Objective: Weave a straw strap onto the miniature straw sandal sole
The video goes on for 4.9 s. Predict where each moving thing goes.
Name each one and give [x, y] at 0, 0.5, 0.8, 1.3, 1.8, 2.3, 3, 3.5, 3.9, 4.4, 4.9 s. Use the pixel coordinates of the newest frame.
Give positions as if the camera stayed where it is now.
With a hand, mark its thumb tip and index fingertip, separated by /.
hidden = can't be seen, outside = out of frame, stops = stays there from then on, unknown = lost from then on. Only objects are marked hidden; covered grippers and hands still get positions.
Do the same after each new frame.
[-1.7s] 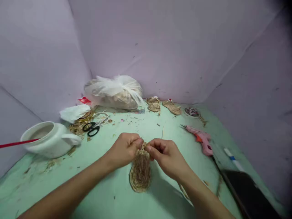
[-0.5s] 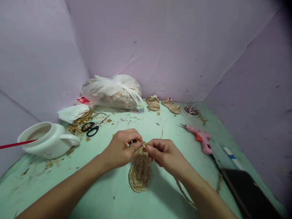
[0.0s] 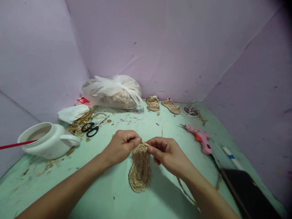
braided straw strap: [145, 144] [145, 143] [145, 145] [144, 146] [146, 143] [144, 144] [145, 143] [143, 146] [138, 159] [146, 140] [147, 143]
left hand: [141, 140]/[137, 148] [138, 134]/[138, 141] [142, 145]/[144, 149] [137, 145]/[139, 148] [122, 120]/[119, 122] [137, 141]/[138, 147] [136, 135]/[139, 141] [134, 138]/[134, 144] [141, 146]/[140, 152] [141, 146]/[144, 153] [140, 150]/[145, 150]
right hand: [148, 149]/[144, 151] [147, 146]/[147, 150] [145, 148]/[144, 152] [146, 150]/[146, 158] [149, 145]/[149, 152] [147, 147]/[141, 150] [148, 144]/[148, 151] [145, 152]/[145, 158] [140, 164]/[143, 171] [149, 145]/[147, 149] [148, 146]/[144, 147]

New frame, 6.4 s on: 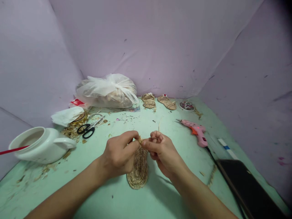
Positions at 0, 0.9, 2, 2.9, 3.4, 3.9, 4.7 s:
left hand: [133, 147]/[139, 148] [137, 143]/[135, 145] [137, 146]/[138, 151] [135, 140]/[134, 141] [137, 140]/[136, 145] [136, 142]/[138, 146] [135, 144]/[137, 149]
right hand: [142, 142]/[154, 138] [143, 148]/[140, 151] [143, 148]/[142, 149] [144, 139]/[145, 139] [141, 144]/[142, 145] [144, 147]/[142, 149] [142, 145]/[140, 147]

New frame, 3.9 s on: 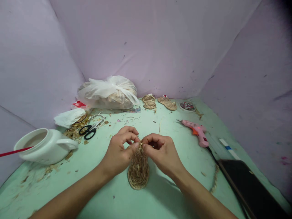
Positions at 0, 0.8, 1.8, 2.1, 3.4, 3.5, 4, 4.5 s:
braided straw strap: [141, 144] [138, 140] [146, 153] [147, 154] [141, 142] [143, 141] [141, 142] [144, 144]
left hand: [137, 142]/[139, 147] [135, 145]/[138, 149] [135, 147]/[135, 151] [135, 150]/[137, 156] [140, 148]/[138, 158] [139, 149]/[137, 158] [136, 147]/[135, 153] [135, 152]/[135, 157]
right hand: [145, 148]/[143, 149] [142, 145]/[140, 147] [140, 145]/[145, 142] [141, 140]/[143, 145] [138, 143]/[141, 146] [139, 143]/[144, 147] [143, 150]/[140, 140] [144, 153]/[145, 152]

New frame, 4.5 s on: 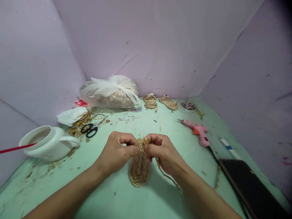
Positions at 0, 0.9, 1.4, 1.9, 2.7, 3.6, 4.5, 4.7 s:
braided straw strap: [146, 142] [143, 140] [141, 141] [140, 140] [140, 141] [161, 163] [161, 159] [162, 158]
black-handled scissors: [93, 128] [93, 128] [93, 128] [93, 128] [93, 128] [98, 121] [87, 104] [126, 128]
left hand: [137, 149]/[136, 155] [135, 145]/[133, 151] [140, 143]/[133, 152] [136, 131]/[135, 137] [138, 138]/[139, 140] [96, 130]/[94, 130] [97, 107]/[90, 98] [130, 135]/[130, 134]
right hand: [145, 151]/[146, 150] [142, 145]/[147, 147] [140, 146]/[142, 148] [141, 144]/[141, 146] [138, 143]/[142, 148] [145, 133]/[148, 139] [149, 129]/[152, 135] [151, 126]/[153, 132]

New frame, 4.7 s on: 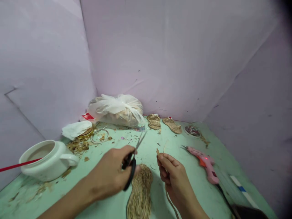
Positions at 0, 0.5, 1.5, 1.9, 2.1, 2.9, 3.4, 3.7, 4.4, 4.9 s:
braided straw strap: [169, 198] [151, 160] [153, 163] [166, 200] [166, 206] [147, 171] [146, 169] [144, 170] [148, 162] [147, 160]
black-handled scissors: [133, 155] [148, 174] [138, 163] [95, 144] [93, 146] stops
left hand: [137, 165]/[136, 161] [147, 188]/[151, 186] [138, 171]/[142, 165] [98, 142]/[96, 147] [128, 154]/[129, 151] [139, 167]/[143, 171] [136, 169]/[140, 170] [140, 174]/[143, 181] [127, 172]/[130, 173] [128, 176]/[131, 179]
right hand: [158, 154]/[159, 161] [152, 163]/[152, 168] [153, 162]/[153, 168] [152, 161]/[151, 166] [148, 164]/[149, 172] [149, 170]/[149, 174] [152, 172]/[148, 173] [147, 174]/[142, 176] [163, 180]/[160, 180] [157, 180]/[151, 176]

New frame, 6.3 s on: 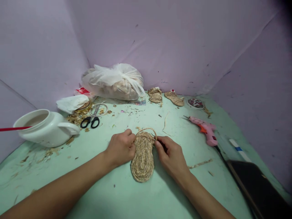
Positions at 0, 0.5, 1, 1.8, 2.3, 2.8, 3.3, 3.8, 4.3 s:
braided straw strap: [150, 129] [147, 139] [146, 141] [147, 141] [150, 139] [147, 137] stops
right hand: [157, 142]/[153, 141] [158, 145]/[152, 143] [158, 146]/[153, 144] [158, 146]/[154, 144] [158, 145]/[159, 132] [157, 139]/[152, 137] [159, 141]/[155, 141] [160, 145]/[156, 146] [160, 147]/[155, 146]

